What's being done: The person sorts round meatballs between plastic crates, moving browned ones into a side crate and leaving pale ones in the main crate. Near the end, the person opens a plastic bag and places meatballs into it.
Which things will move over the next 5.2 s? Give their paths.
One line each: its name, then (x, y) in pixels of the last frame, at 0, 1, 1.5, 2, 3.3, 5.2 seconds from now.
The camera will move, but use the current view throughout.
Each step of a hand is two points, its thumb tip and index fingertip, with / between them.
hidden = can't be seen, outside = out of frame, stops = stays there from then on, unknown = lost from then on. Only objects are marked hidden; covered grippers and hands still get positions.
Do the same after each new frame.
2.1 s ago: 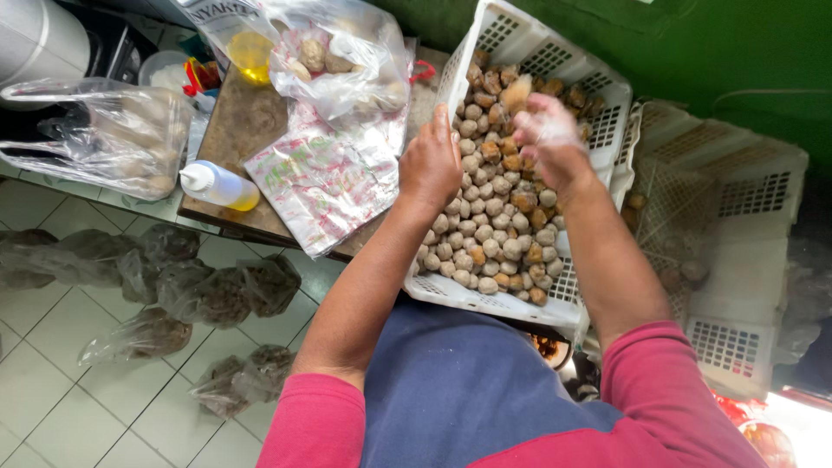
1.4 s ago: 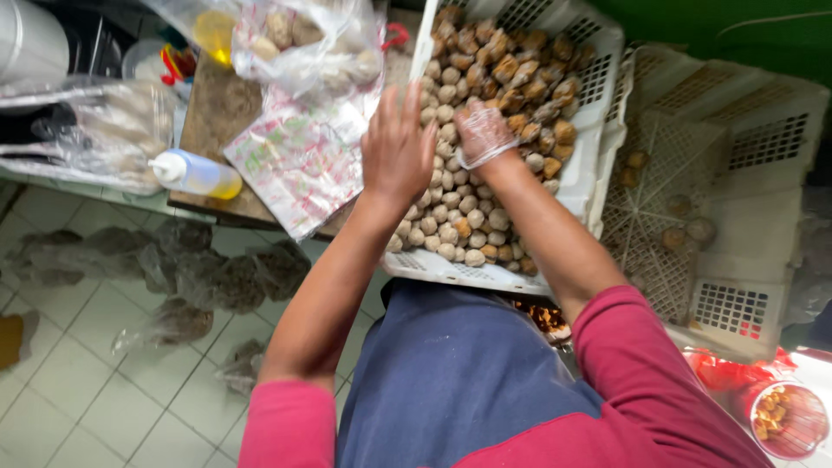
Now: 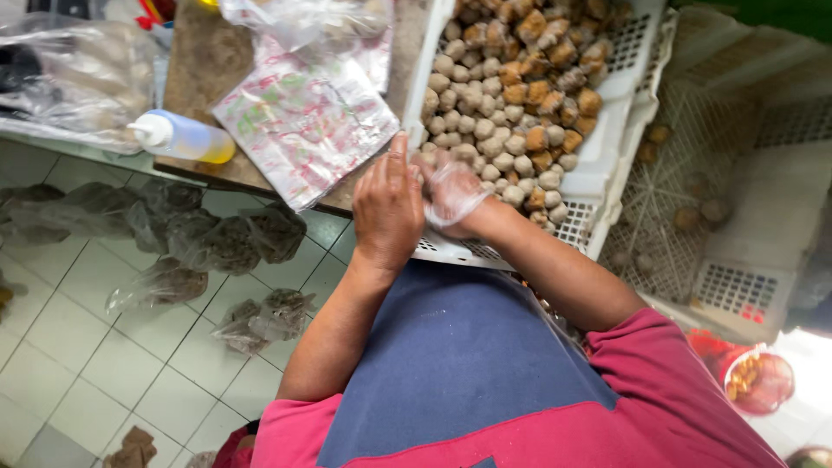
right hand: (416, 194)/(413, 159) (517, 195)/(504, 172) (537, 159)/(536, 145) (432, 71)/(423, 23) (509, 175)/(501, 148) (548, 123)/(540, 118)

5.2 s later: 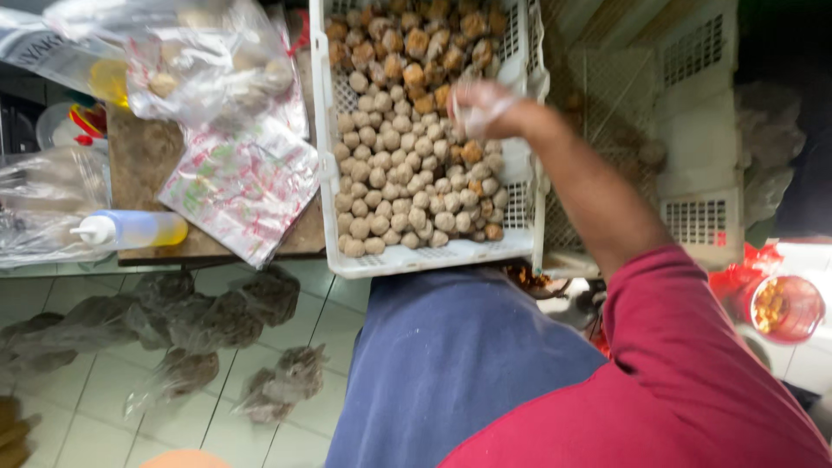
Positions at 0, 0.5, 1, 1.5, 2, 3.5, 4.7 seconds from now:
small browned meatball: hidden (467, 142) (524, 140) hidden hidden hidden hidden
right hand: (459, 121)/(450, 118) (470, 151)/(468, 149) (517, 149)/(513, 136) (569, 93)/(578, 71) (478, 128)/(457, 98) (469, 118)/(461, 102) (459, 114)/(474, 94)

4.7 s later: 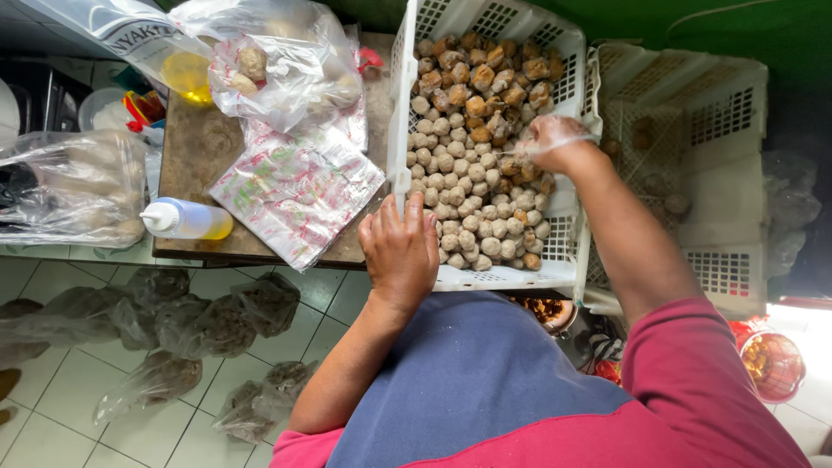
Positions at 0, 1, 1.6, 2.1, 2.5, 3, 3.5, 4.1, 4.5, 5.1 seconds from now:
golden browned meatball: hidden (524, 172) (540, 153) (514, 147) hidden hidden hidden hidden hidden hidden
right hand: (514, 147)/(528, 131) (539, 173)/(533, 162) (541, 168)/(553, 166) (534, 153)/(541, 158) (538, 135)/(536, 129) (504, 145)/(511, 110) (513, 135)/(513, 111) (521, 146)/(528, 127) (519, 154)/(512, 147) (625, 143)/(628, 121)

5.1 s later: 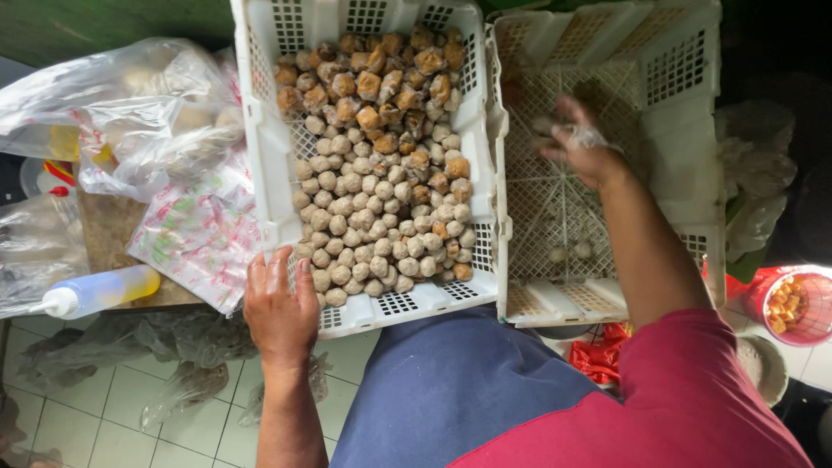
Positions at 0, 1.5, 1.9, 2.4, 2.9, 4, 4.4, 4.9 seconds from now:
handful of browned meatballs: hidden hidden hidden (432, 180) (574, 120) (536, 139) stops
handful of browned meatballs: hidden hidden hidden hidden hidden (424, 193) (420, 193) (388, 165)
left hand: (303, 261)/(287, 246) (308, 270)/(286, 252) (307, 274)/(288, 265) (313, 291)/(284, 272) (347, 281)/(326, 264) (345, 287)/(324, 272) stops
right hand: (552, 126)/(556, 96) (515, 107)/(530, 84) (429, 195)/(421, 160) (445, 180)/(429, 167) (578, 79)/(565, 73) (414, 213)/(417, 189) (412, 208)/(414, 194) (388, 183)/(384, 178)

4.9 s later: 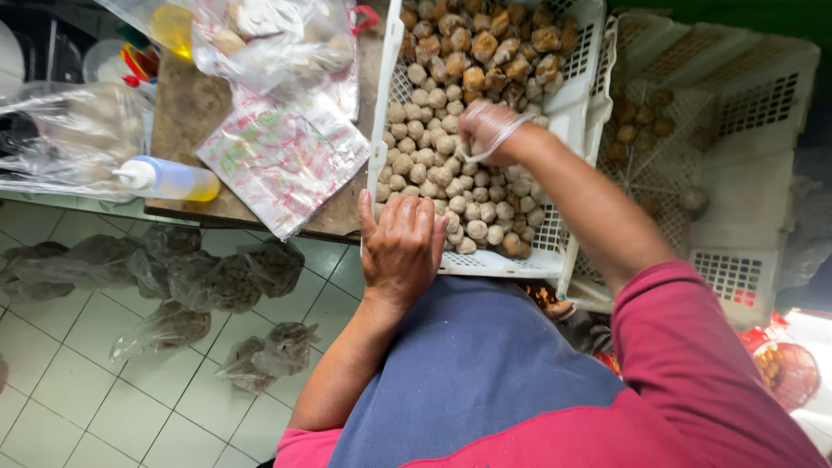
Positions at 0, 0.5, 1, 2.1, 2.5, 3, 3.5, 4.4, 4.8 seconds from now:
handful of browned meatballs: (474, 130) (493, 151) (642, 119) (640, 123) (640, 123) (640, 123) (640, 123) hidden hidden
handful of browned meatballs: hidden hidden hidden hidden hidden (509, 239) (507, 249) (696, 118) (689, 107)
right hand: (473, 146)/(469, 142) (494, 159)/(484, 151) (647, 97)/(644, 94) (489, 239)/(488, 203) (518, 250)/(512, 247) (524, 257)/(525, 254) (520, 269)/(489, 252) (717, 85)/(704, 82) (531, 88)/(538, 45)

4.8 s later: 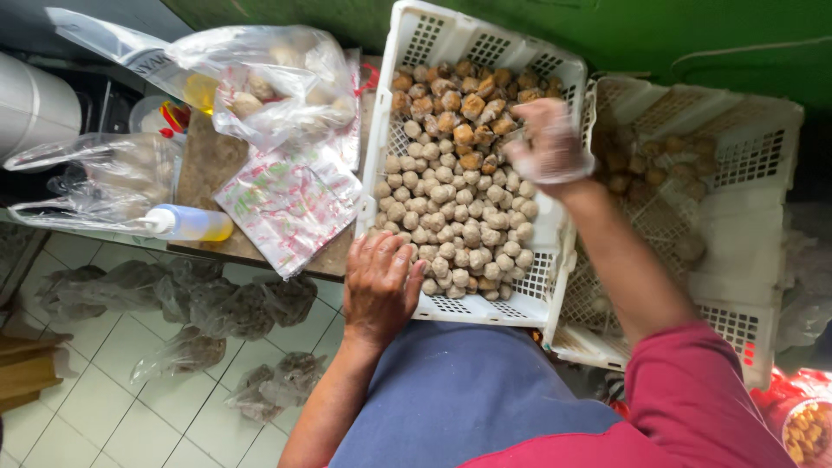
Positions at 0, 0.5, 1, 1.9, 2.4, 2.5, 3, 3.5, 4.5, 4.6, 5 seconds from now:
handful of browned meatballs: hidden (473, 121) (629, 144) hidden hidden hidden hidden hidden hidden hidden hidden
handful of browned meatballs: hidden hidden hidden (539, 88) (510, 98) (512, 99) (661, 123) hidden hidden hidden hidden
handful of browned meatballs: hidden hidden hidden hidden hidden hidden hidden hidden (572, 114) (622, 134) (641, 173)
right hand: (515, 145)/(518, 108) (459, 148)/(464, 123) (639, 123)/(644, 113) (552, 108)/(551, 96) (494, 127)/(502, 83) (497, 116)/(501, 79) (661, 121)/(665, 105) (654, 125)/(678, 105) (568, 108)/(569, 104) (626, 124)/(627, 116) (637, 162)/(647, 144)

